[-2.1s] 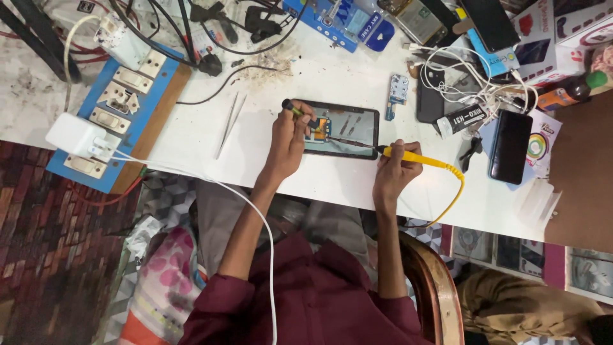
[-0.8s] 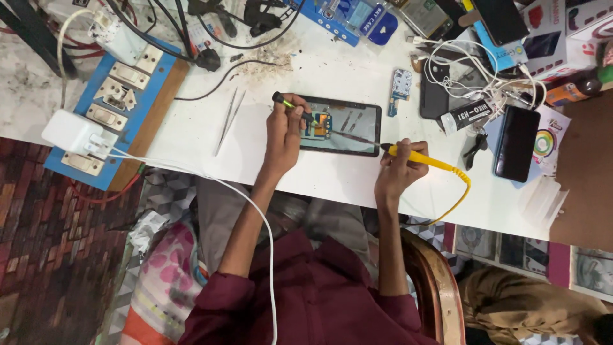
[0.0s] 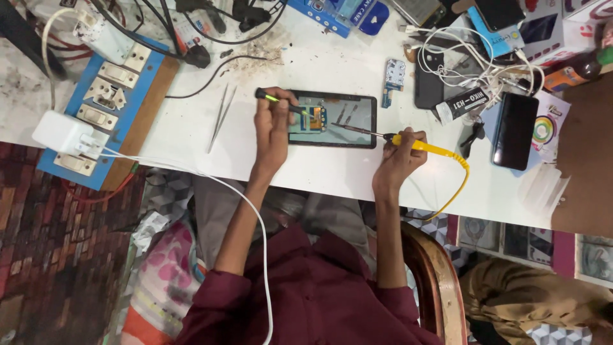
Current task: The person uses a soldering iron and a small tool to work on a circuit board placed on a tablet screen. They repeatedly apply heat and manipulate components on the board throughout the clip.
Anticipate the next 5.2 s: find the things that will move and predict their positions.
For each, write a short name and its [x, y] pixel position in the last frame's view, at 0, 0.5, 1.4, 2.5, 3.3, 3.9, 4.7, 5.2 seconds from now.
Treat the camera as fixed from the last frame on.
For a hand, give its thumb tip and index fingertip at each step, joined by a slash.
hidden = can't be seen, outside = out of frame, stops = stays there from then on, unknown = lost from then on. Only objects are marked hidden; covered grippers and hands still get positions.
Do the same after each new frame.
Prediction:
yellow soldering iron: [408, 143] [402, 139] [400, 143] [394, 143] [394, 145] [393, 144] [414, 140] [415, 143]
green and black screwdriver: [282, 103] [285, 102] [290, 108] [289, 106] [288, 105] [290, 106] [293, 103] [295, 101]
small circuit board with display: [306, 119] [306, 119] [306, 119] [306, 119] [306, 119] [306, 119] [313, 116] [312, 104]
left hand: [286, 100]/[290, 100] [286, 97]/[291, 99] [292, 103]/[299, 103] [293, 103]/[299, 105] [293, 102]/[298, 106] [294, 103]/[299, 107] [304, 117]/[302, 97] [299, 112]/[287, 98]
right hand: [409, 129]/[405, 144] [401, 125]/[395, 139] [401, 127]/[397, 141] [395, 128]/[391, 142] [395, 130]/[391, 144] [393, 130]/[389, 145] [420, 129]/[409, 140] [418, 129]/[411, 142]

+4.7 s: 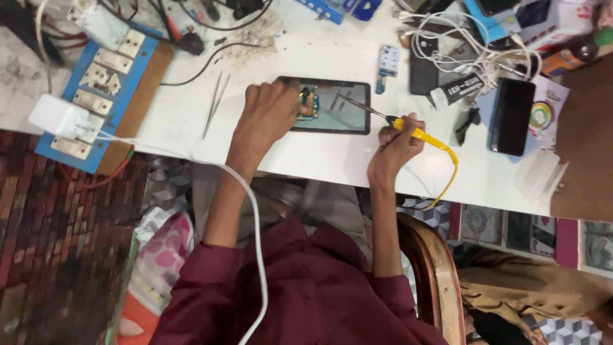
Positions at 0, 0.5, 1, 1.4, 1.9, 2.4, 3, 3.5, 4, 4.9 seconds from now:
yellow soldering iron: [408, 128] [409, 131] [407, 131] [403, 128] [387, 128] [387, 128] [389, 126] [390, 131] stops
green and black screwdriver: [287, 91] [288, 90] [278, 130] [261, 119] [243, 88] [241, 91] [253, 94] [258, 102] stops
small circuit board with display: [306, 104] [305, 91] [286, 105] [291, 109] [287, 109] [287, 111] [291, 109] [296, 109] stops
left hand: [298, 106]/[296, 86] [293, 101]/[281, 86] [280, 114]/[279, 119] [252, 106]/[268, 108] [233, 79]/[244, 77] [234, 82]/[246, 84] [252, 86]/[262, 84] [260, 98]/[271, 102] stops
right hand: [414, 117]/[403, 129] [412, 117]/[405, 130] [412, 118]/[402, 132] [404, 114]/[398, 128] [384, 114]/[378, 127] [385, 114]/[381, 126] [386, 112]/[383, 126] [389, 117]/[385, 130] [386, 118]/[387, 130] [384, 117]/[386, 129]

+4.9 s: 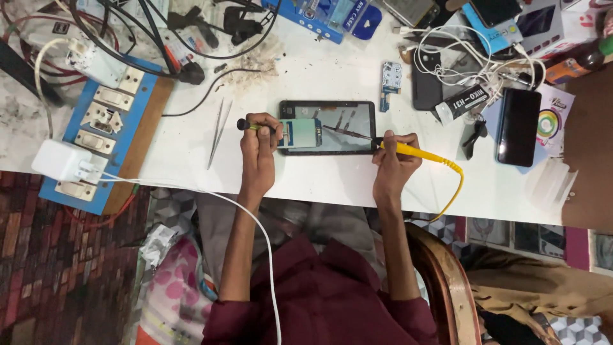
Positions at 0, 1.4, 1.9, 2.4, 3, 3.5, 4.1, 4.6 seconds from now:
left hand: [264, 124]/[275, 126] [269, 128]/[282, 132] [269, 128]/[283, 129] [272, 130]/[286, 133] stops
right hand: [388, 132]/[392, 144] [385, 133]/[387, 145] [385, 132]/[388, 144] [385, 134]/[389, 145] [385, 135]/[387, 143] [392, 136]/[394, 131] [395, 134]/[393, 129] [396, 133]/[388, 137]

